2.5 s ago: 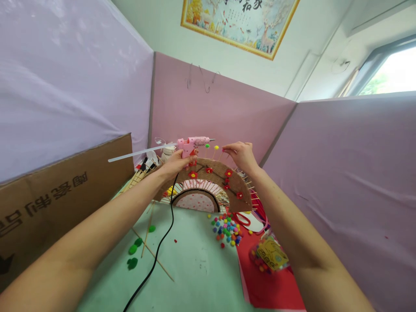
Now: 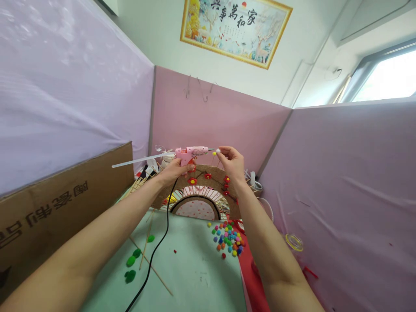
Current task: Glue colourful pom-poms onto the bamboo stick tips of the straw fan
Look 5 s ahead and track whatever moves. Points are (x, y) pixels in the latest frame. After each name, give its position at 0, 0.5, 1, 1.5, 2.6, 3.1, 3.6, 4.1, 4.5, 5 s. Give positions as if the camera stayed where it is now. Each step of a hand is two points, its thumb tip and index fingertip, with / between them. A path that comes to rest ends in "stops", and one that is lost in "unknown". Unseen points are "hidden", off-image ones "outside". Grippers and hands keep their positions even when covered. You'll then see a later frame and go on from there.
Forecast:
white pom-pom: (218, 151) (215, 151) (215, 150) (215, 150) (237, 161) (230, 158) stops
right hand: (217, 151)/(218, 149) (215, 150)/(215, 149) (214, 150)/(215, 149) (215, 150)/(214, 149) (237, 161)/(235, 160) (231, 158)/(228, 158) (231, 158)/(227, 159) (230, 158)/(226, 160) (229, 159)/(226, 157) (232, 158)/(228, 153)

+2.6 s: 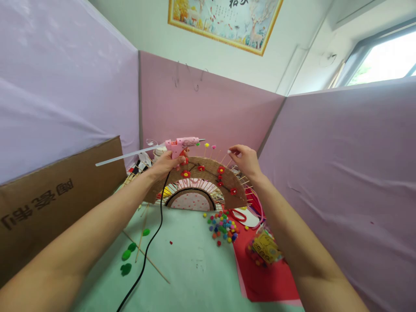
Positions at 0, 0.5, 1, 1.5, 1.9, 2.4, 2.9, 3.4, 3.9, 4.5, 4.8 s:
white pom-pom: (229, 152) (223, 149) stops
green pom-pom: hidden hidden hidden hidden hidden hidden hidden hidden (217, 159) (209, 144) (208, 143)
right hand: (229, 152)/(228, 151) (224, 149)/(221, 149) (224, 149)/(220, 150) (222, 150)/(219, 151) (222, 150)/(219, 149) (225, 149)/(220, 145) (230, 208)/(225, 210) (231, 215)/(225, 216) (216, 161)/(216, 160) (209, 144)/(209, 142) (208, 144)/(208, 142)

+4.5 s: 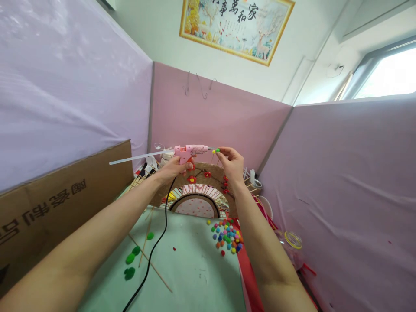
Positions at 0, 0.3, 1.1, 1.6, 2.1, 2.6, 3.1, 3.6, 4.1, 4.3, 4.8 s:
green pom-pom: (217, 151) (216, 150) (216, 150) (216, 150) (216, 151) (235, 150) (238, 160) stops
right hand: (217, 151)/(217, 149) (216, 151)/(216, 149) (216, 151)/(215, 148) (216, 151)/(215, 149) (216, 151)/(216, 149) (234, 151)/(234, 148) (238, 161)/(236, 160) (237, 161)/(233, 160) (236, 161)/(232, 161) (236, 160)/(232, 161) (236, 160)/(234, 158)

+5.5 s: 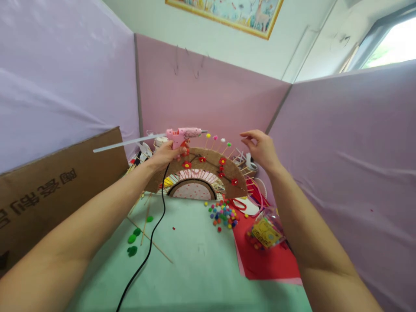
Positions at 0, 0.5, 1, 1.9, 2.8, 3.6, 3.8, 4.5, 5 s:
right hand: (242, 139)/(238, 137) (231, 208)/(226, 209) (230, 210)/(226, 208) (210, 132)/(208, 131) stops

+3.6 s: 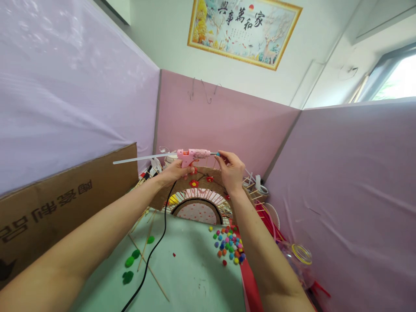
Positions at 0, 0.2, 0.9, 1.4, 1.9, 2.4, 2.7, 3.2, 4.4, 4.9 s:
light blue pom-pom: (218, 154) (217, 154) (218, 154) (218, 155) (249, 159) (247, 168) (248, 170) stops
right hand: (217, 154)/(217, 152) (218, 154)/(217, 152) (218, 154)/(217, 152) (219, 156)/(218, 153) (247, 160)/(248, 157) (248, 170)/(245, 169) (248, 170)/(244, 170) (246, 170)/(243, 170) (248, 170)/(242, 171) (248, 170)/(243, 168)

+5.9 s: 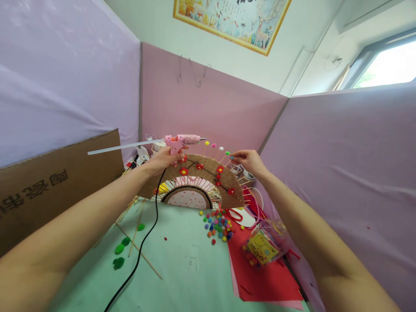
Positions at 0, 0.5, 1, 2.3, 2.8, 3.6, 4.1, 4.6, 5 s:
pink hot glue gun: (179, 142) (179, 141) (164, 142) hidden (185, 139) (183, 138) (183, 138) (182, 139) (179, 141)
lavender pom-pom: hidden hidden hidden hidden hidden hidden hidden (206, 208) (211, 164)
right hand: (229, 157)/(229, 156) (238, 153)/(236, 149) (162, 146)/(159, 142) (156, 172)/(156, 166) (226, 232)/(222, 230) (223, 217)/(218, 217) (215, 222)/(212, 222) (208, 210)/(204, 207) (211, 164)/(214, 161)

